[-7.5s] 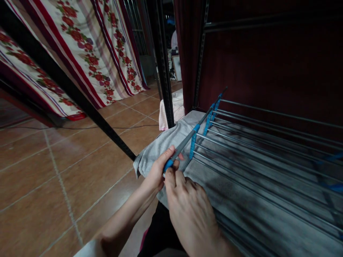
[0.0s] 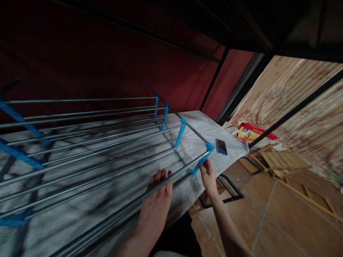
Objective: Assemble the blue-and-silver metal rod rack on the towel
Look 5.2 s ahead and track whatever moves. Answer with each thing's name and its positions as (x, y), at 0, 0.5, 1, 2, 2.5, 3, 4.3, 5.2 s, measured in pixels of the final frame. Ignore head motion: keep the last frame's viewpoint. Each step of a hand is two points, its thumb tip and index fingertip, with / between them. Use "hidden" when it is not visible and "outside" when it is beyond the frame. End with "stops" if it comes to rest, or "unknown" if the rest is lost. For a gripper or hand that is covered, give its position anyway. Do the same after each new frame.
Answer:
blue-and-silver metal rod rack: (118, 148) (121, 148) (116, 156) (117, 159) (117, 161) (122, 150) (115, 160) (124, 168)
left hand: (164, 193)/(172, 176) (169, 184)/(176, 176) (193, 171)/(197, 166) unknown

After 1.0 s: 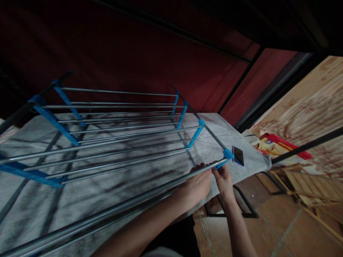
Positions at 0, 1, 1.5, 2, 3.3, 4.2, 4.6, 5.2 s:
blue-and-silver metal rod rack: (134, 145) (134, 148) (135, 150) (140, 140) (133, 149) (139, 157) (144, 156) (135, 152)

